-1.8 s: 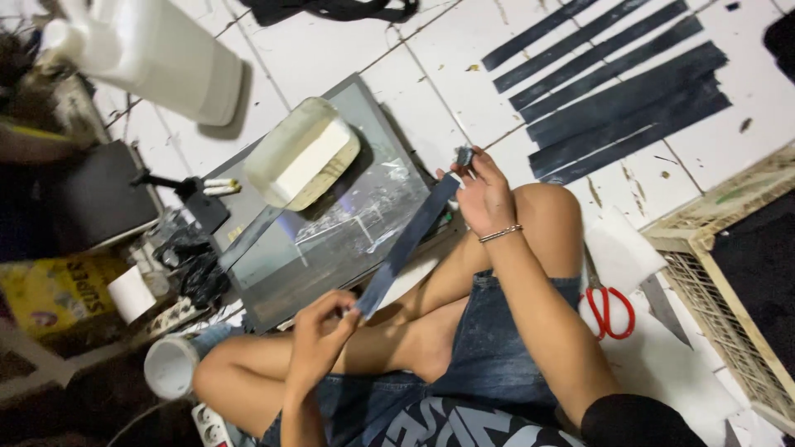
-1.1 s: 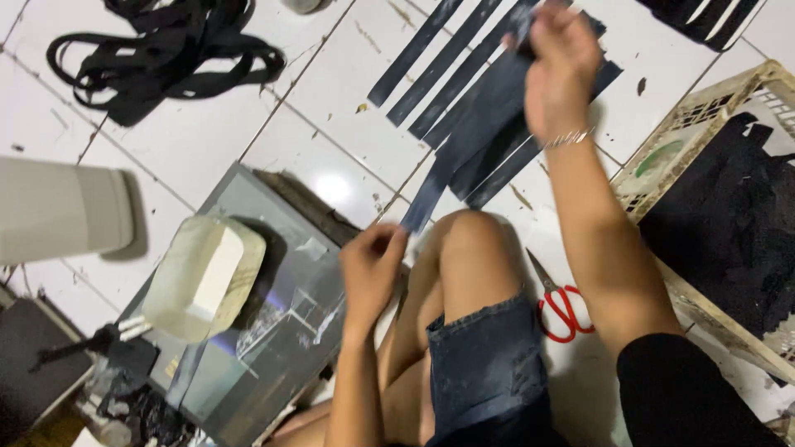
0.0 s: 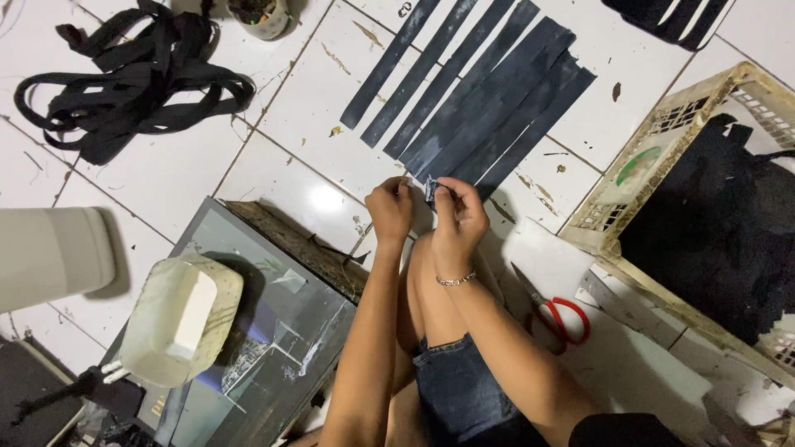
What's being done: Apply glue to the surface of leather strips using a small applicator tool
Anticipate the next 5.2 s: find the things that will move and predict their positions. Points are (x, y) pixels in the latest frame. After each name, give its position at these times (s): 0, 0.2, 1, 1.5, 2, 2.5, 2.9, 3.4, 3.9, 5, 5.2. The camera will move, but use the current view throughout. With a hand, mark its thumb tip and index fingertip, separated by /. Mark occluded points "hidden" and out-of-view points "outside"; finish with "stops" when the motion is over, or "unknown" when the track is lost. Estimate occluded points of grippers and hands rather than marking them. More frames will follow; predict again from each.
dark leather strip: (176, 401) (176, 401) (176, 401) (194, 428) outside (257, 431) (264, 431) (286, 373) (295, 375) (318, 361) (318, 361)
small glue applicator: (431, 189) (428, 208) (345, 310) (347, 304) (341, 304) (345, 311) (341, 313) (341, 313) (311, 343) (269, 332) (166, 386)
plastic tub of white glue: (181, 320) (181, 320) (181, 320) (181, 320) (181, 320) (181, 320) (181, 320) (181, 320) (181, 320) (187, 356) (171, 364)
left hand: (402, 184)/(409, 181) (392, 209)/(402, 208) outside (195, 433)/(161, 438) outside (272, 410)/(246, 402) (272, 403)/(266, 410) (298, 341)/(285, 337) (276, 435)/(256, 426) (234, 394)/(111, 420) (211, 432)/(147, 441)
right hand: (436, 190)/(439, 179) (435, 210)/(436, 200) (349, 311)/(348, 306) (355, 306)/(348, 296) (350, 304)/(341, 298) (350, 308)/(347, 301) (347, 311)/(345, 303) (346, 311)/(344, 303) (315, 341)/(311, 336) (279, 335)/(273, 325) (175, 387)/(155, 381)

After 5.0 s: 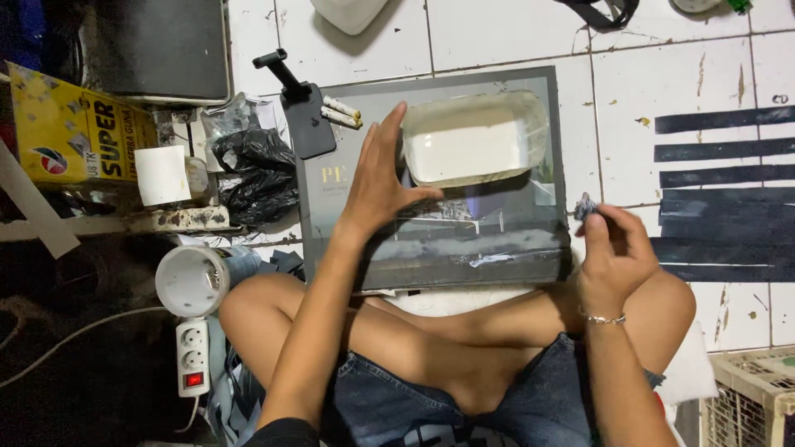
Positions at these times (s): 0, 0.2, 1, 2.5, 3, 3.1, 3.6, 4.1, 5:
dark leather strip: (457, 245) (457, 245) (457, 245) (444, 234) stops
small glue applicator: (584, 207) (518, 152) (440, 127) (560, 233) (578, 233) (523, 234) (570, 233) (486, 243) hidden
plastic tub of white glue: (476, 139) (460, 132) stops
left hand: (441, 198)/(402, 110) (425, 205)/(391, 153) (403, 228)/(399, 212) (411, 244)/(409, 233) stops
right hand: (592, 219)/(600, 209) (515, 160)/(526, 142) (451, 126)/(447, 121) (561, 237)/(560, 229) (577, 233)/(577, 226) (529, 231)/(522, 228) (568, 233)/(567, 227) (497, 250)/(488, 243) (531, 231)/(526, 228)

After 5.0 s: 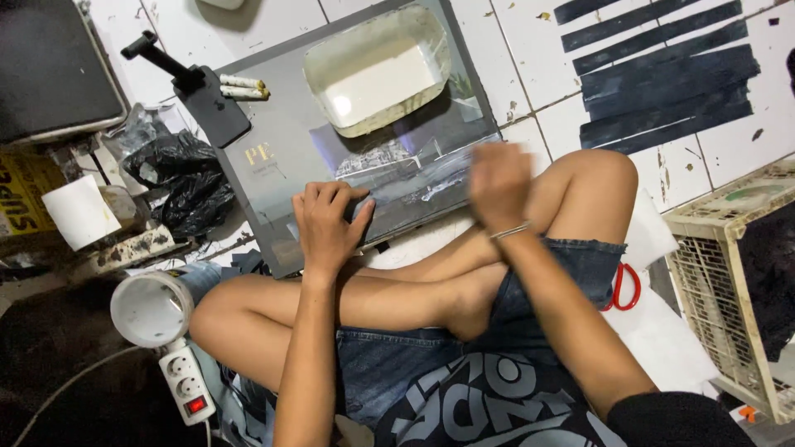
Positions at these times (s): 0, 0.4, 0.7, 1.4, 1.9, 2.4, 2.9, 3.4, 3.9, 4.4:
small glue applicator: hidden hidden (512, 135) (425, 194) (446, 179) (469, 163) (493, 146) (552, 128) (526, 135) (517, 137)
left hand: (373, 202)/(366, 195) (372, 201)/(366, 195) (373, 203)/(366, 196) (371, 199)/(365, 195) (371, 202)/(364, 195) (373, 203)/(366, 194) (371, 202)/(363, 195) (373, 200)/(368, 194) (385, 200)/(377, 186) (399, 196)/(398, 185)
right hand: (479, 151)/(473, 150) (421, 183)/(414, 176) (509, 137)/(507, 131) (433, 191)/(423, 183) (519, 160)/(512, 153) (466, 169)/(457, 168) (496, 145)/(490, 144) (547, 131)/(548, 123) (531, 135)/(531, 125) (525, 136)/(523, 127)

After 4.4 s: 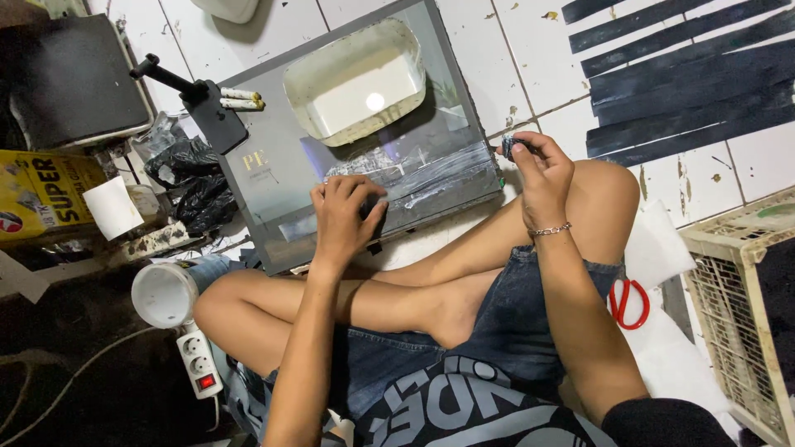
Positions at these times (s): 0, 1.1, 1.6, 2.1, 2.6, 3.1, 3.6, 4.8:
dark leather strip: (385, 194) (405, 183) (401, 184) (421, 179) (437, 174) (435, 176) (412, 189) (378, 197)
small glue applicator: (509, 147) (507, 143) (484, 152) (522, 143) (543, 129) (545, 131) (559, 119) (339, 101)
left hand: (387, 205)/(384, 194) (404, 193)/(408, 180) (399, 197)/(404, 184) (398, 198)/(401, 182) (376, 203)/(380, 195) (367, 204)/(374, 199) (362, 208)/(366, 202) (345, 211)/(343, 206)
right hand: (516, 146)/(517, 136) (518, 144)/(516, 135) (489, 153)/(488, 144) (527, 142)/(528, 131) (548, 128)/(550, 119) (548, 129)/(551, 118) (566, 124)/(571, 114) (343, 94)/(334, 90)

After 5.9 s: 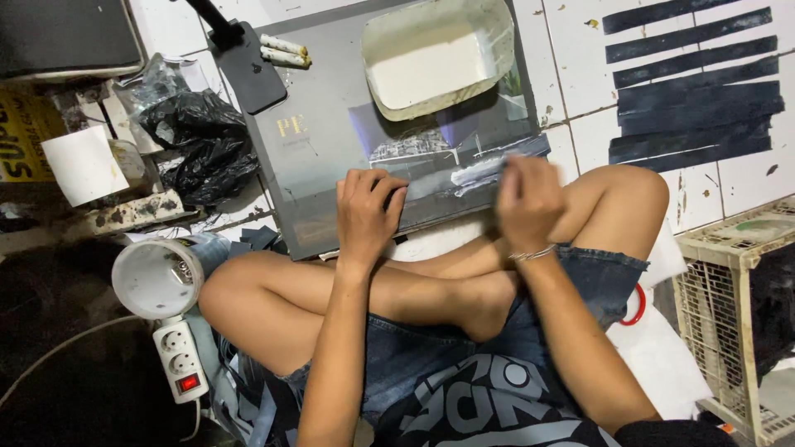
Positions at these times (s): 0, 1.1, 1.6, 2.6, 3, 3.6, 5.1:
small glue applicator: (507, 163) hidden hidden (497, 175) (486, 177) hidden hidden
right hand: (513, 165)/(509, 159) (457, 176)/(452, 169) (505, 147)/(497, 143) (499, 174)/(497, 174) (490, 180)/(485, 174) (531, 162)/(526, 154) (442, 176)/(437, 174)

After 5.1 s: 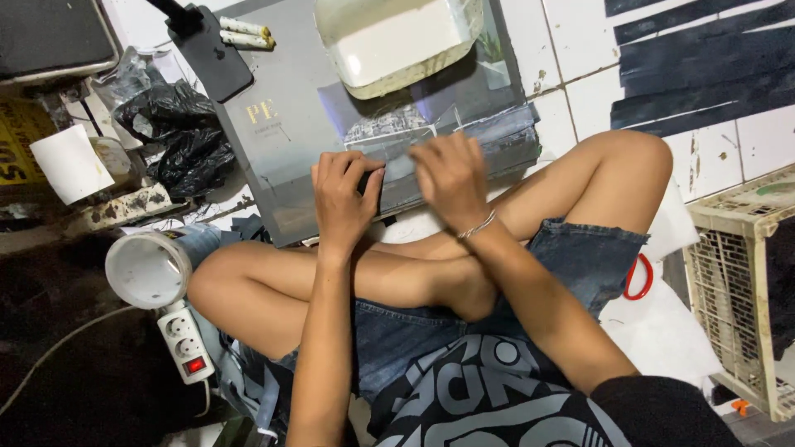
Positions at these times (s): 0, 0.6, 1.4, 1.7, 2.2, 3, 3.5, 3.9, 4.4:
dark leather strip: (429, 151) (427, 155) (422, 154) (430, 153) (431, 148) (437, 148) (458, 139) (506, 114) (511, 112)
small glue applicator: hidden (428, 138) (460, 139) (497, 126) (556, 106) (569, 89) (558, 86) (613, 76) (624, 70)
left hand: (381, 170)/(382, 169) (382, 171)/(380, 167) (378, 169)/(377, 167) (381, 169)/(378, 167) (383, 168)/(384, 165) (387, 164)/(388, 162) (395, 161)/(394, 158) (412, 154)/(409, 142) (412, 154)/(404, 141)
right hand: (419, 154)/(413, 152) (434, 144)/(425, 143) (462, 139)/(458, 133) (498, 132)/(491, 126) (550, 107)/(552, 99) (574, 89)/(575, 77) (573, 83)/(569, 76) (629, 77)/(628, 67) (638, 69)/(640, 60)

